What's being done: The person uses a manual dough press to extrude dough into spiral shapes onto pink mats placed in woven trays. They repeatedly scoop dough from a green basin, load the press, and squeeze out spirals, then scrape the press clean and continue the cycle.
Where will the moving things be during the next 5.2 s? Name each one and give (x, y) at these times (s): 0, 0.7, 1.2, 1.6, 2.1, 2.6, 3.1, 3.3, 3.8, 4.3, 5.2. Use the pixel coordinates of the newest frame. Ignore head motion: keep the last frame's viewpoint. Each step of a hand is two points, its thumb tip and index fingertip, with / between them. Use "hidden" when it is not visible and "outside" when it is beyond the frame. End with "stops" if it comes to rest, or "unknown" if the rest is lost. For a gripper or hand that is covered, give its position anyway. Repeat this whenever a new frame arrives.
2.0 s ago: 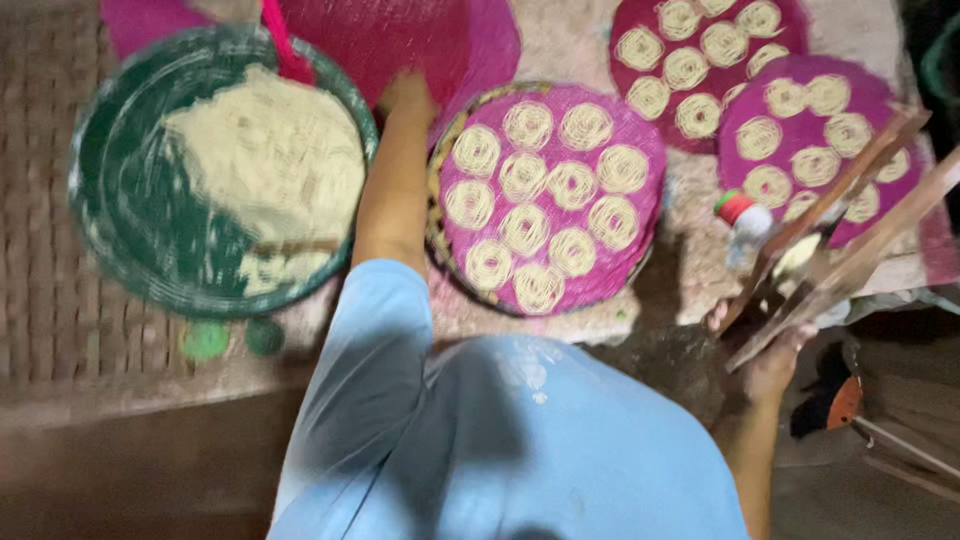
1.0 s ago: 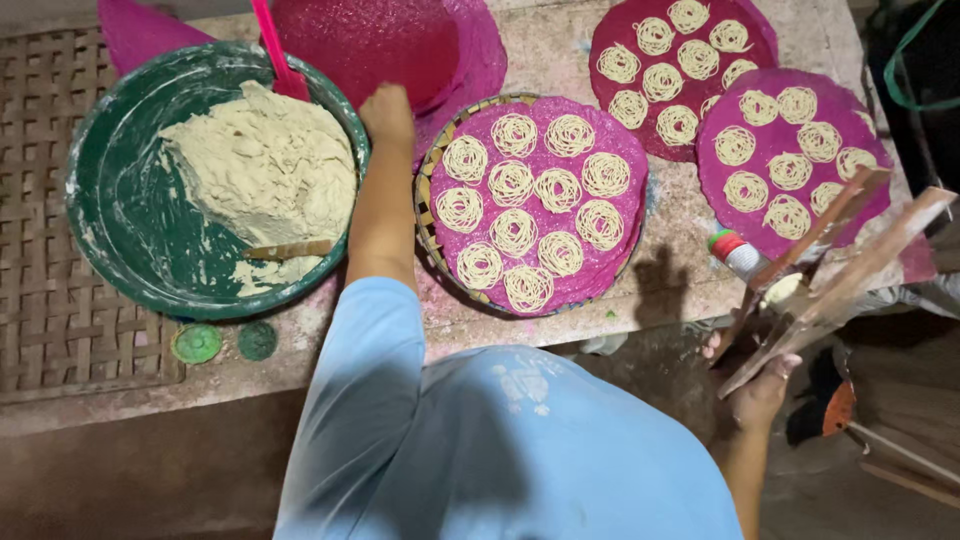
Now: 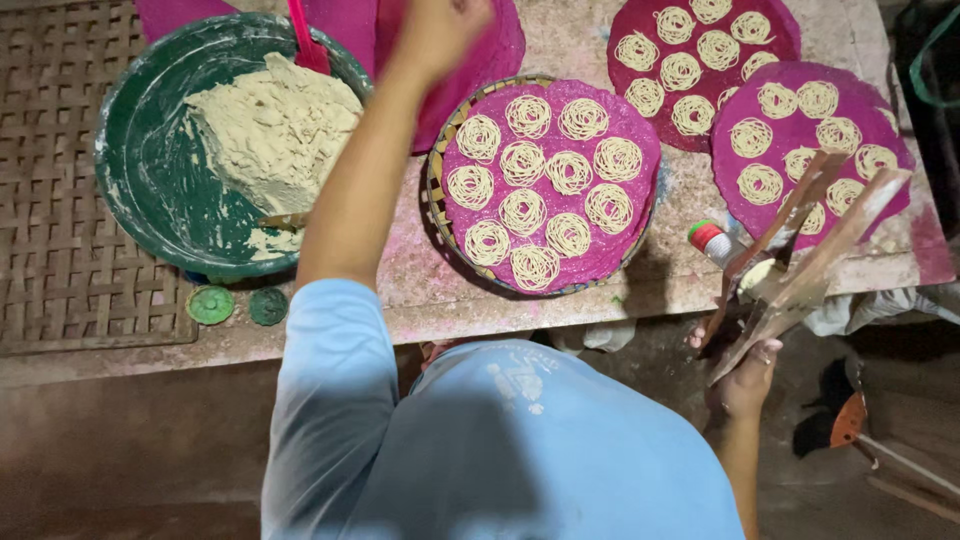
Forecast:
wooden dough press: (780, 274) (738, 256) (559, 214) (524, 202) (529, 190) (534, 171) (520, 165) (488, 147) (470, 138) (475, 128) (360, 276)
dark red round mesh mat: (449, 86) (542, 167) stops
right hand: (785, 349)/(735, 298) (750, 326)/(698, 292) (618, 228)/(613, 271) (568, 206)/(592, 247) (574, 194)/(601, 233) (580, 186)/(592, 217) (578, 175)/(582, 216) (541, 155)/(557, 190) (512, 140)/(535, 166) (521, 132)/(541, 157) (453, 278)/(475, 233)

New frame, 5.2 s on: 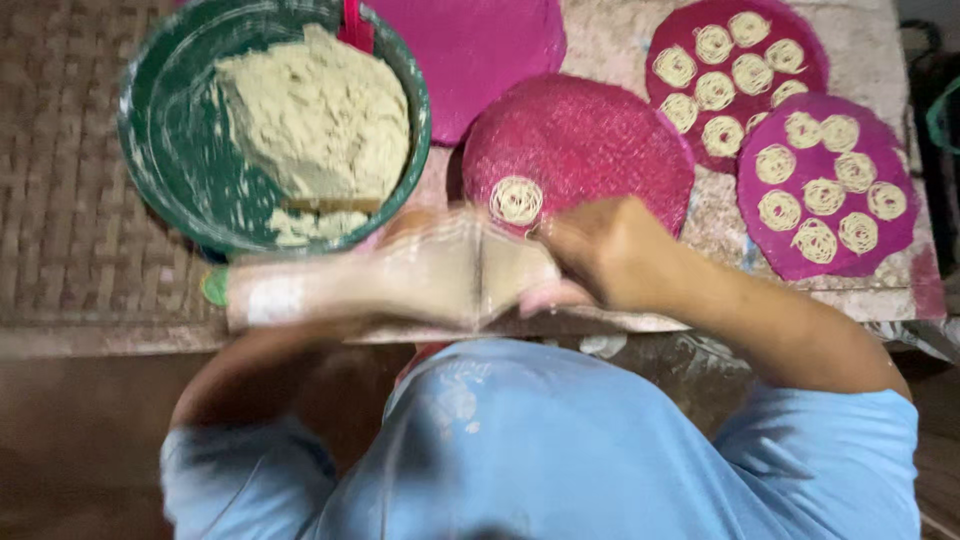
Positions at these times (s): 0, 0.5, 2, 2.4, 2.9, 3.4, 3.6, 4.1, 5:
wooden dough press: (435, 278) (350, 373) (189, 117) (143, 152) (150, 157) (138, 146) (182, 134) (268, 152) (263, 148)
flat wooden spatula: (330, 204) (330, 204) (330, 204) (319, 202) (340, 197) (314, 218) (328, 165) (309, 159) (304, 172)
left hand: (497, 283)/(514, 254) (324, 317)/(336, 305) (227, 125)/(177, 83) (177, 147)/(130, 119) (189, 144)/(115, 112) (181, 144)/(120, 115) (209, 129)/(154, 99) (285, 188)/(277, 149) (301, 182)/(269, 124)
right hand: (534, 288)/(557, 243) (423, 360)/(443, 340) (286, 142)/(245, 122) (341, 200)/(346, 191) (368, 206)/(359, 195) (318, 213)/(308, 208) (339, 165)/(321, 161) (295, 150)/(291, 145) (299, 167)/(288, 160)

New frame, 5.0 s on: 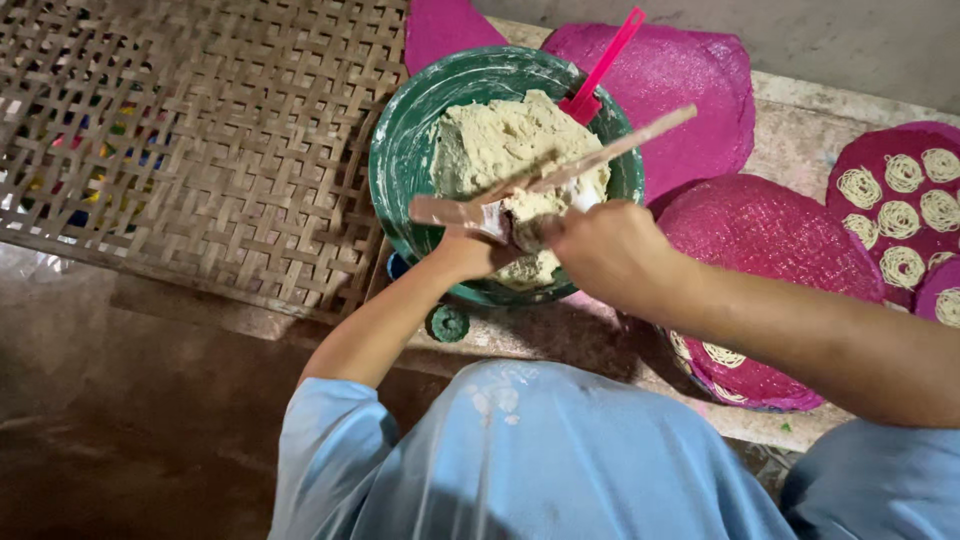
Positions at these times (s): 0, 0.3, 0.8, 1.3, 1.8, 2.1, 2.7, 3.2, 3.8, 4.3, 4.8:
wooden dough press: (513, 202) (473, 179) (487, 191) (492, 175) (454, 129) (472, 132) (699, 268) (782, 412) (951, 376) (903, 330) (836, 330)
dark red round mesh mat: (765, 282) (765, 282) (765, 282) (765, 282) (765, 282) (765, 282) (765, 282) (765, 282) (758, 285) (752, 295) (785, 286)
flat wooden spatula: (537, 229) (540, 192) (549, 219) (544, 207) (515, 229) (535, 192) (506, 254) stops
left hand: (534, 239)/(530, 184) (492, 214)/(487, 176) (508, 214)/(492, 163) (499, 191)/(495, 136) (472, 148)/(450, 99) (483, 129)/(450, 80) (620, 314)/(640, 297) (750, 424)/(762, 389) (704, 227)/(697, 200) (676, 334)/(645, 301) (769, 243)/(824, 211)
right hand: (586, 241)/(569, 230) (633, 207)/(626, 195) (607, 217)/(572, 198) (600, 216)/(580, 205) (560, 238)/(544, 206) (556, 208)/(549, 181) (821, 263)/(791, 170) (871, 467)/(906, 442) (946, 489)/(872, 397) (922, 425)/(852, 364) (901, 382)/(801, 388)

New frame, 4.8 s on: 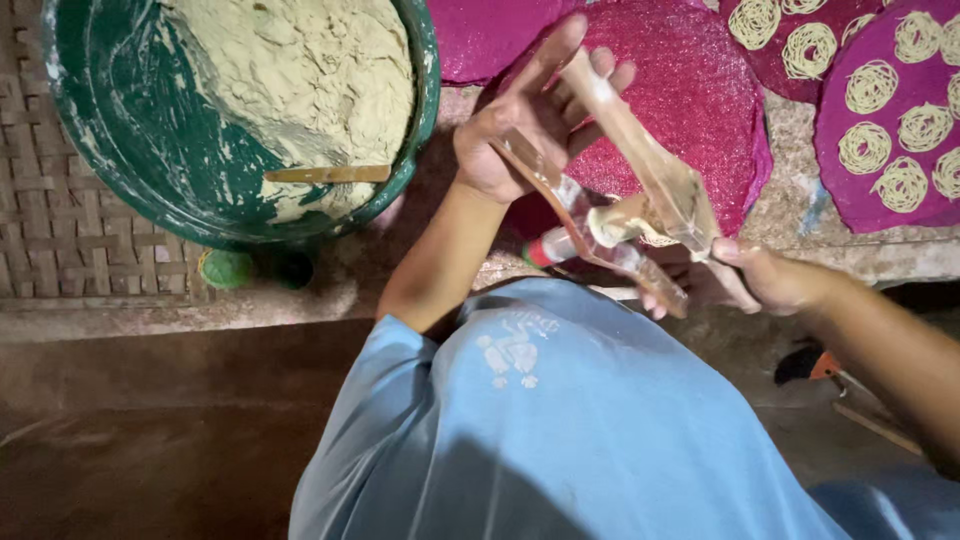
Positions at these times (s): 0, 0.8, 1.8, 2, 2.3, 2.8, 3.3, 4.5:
wooden dough press: (630, 202) (599, 138) (641, 112) (626, 116) (603, 73) (576, 39) (587, 29) outside
left hand: (503, 117)/(565, 48) (464, 34)/(511, 29) (524, 188)/(538, 140) (523, 110)/(528, 55) outside outside outside outside
right hand: (714, 243)/(639, 260) (673, 185)/(665, 234) (702, 168)/(669, 189) (699, 167)/(660, 197) (674, 108)/(661, 164) (650, 73)/(660, 132) (655, 64)/(661, 110) (689, 22)/(688, 76)

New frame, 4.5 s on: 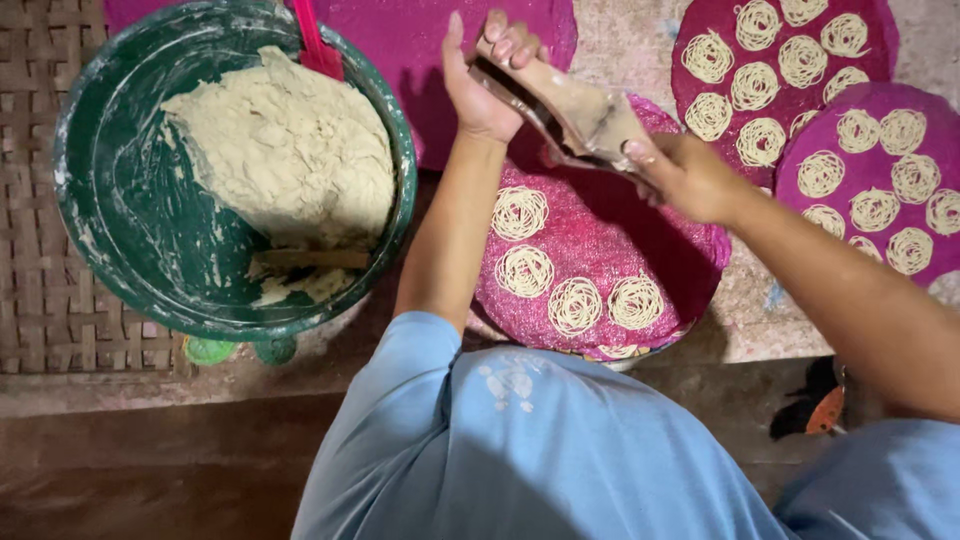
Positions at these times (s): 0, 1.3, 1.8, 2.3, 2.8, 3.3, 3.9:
wooden dough press: (578, 117) (645, 70) (604, 215) (606, 196) (622, 184) (656, 167) (678, 282)
left hand: (454, 19)/(489, 45) (550, 120)/(544, 79) (484, 118)/(520, 153) (495, 100)/(523, 140) (523, 94)/(555, 119) (562, 171)/(561, 158) (641, 384)/(677, 360)
right hand: (635, 143)/(642, 180) (688, 110)/(683, 144) (663, 238)/(670, 262) (661, 231)/(664, 229) (677, 214)/(678, 221) (700, 213)/(695, 235) (716, 332)/(648, 384)

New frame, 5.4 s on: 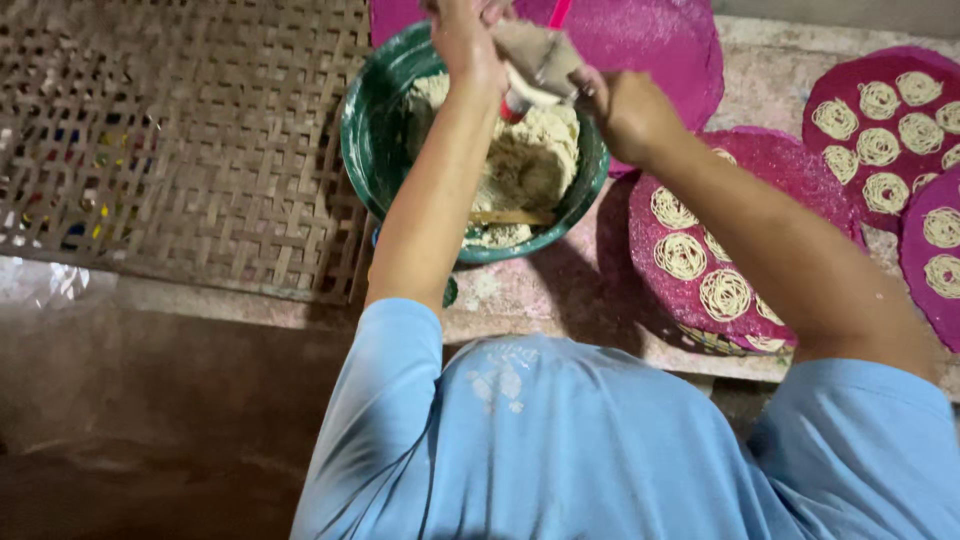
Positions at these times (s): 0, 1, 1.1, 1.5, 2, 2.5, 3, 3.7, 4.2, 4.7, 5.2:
wooden dough press: (533, 67) (521, 265) (504, 274) (491, 159) (522, 166) (520, 181) (402, 142) (392, 152) (384, 152) (467, 159) (459, 150)
flat wooden spatula: (510, 218) (510, 218) (510, 218) (510, 218) (510, 218) (510, 218) (510, 218) (520, 207) (489, 228) (530, 153) (488, 146)
right hand: (580, 76)/(596, 113) (601, 236)/(617, 183) (598, 239)/(612, 222) (641, 190)/(646, 169) (592, 130)/(586, 98) (604, 173)/(585, 180) (559, 176)/(542, 157) (564, 210)/(561, 206) (511, 240)/(498, 235) (550, 160)/(543, 160) (541, 143)/(520, 131)

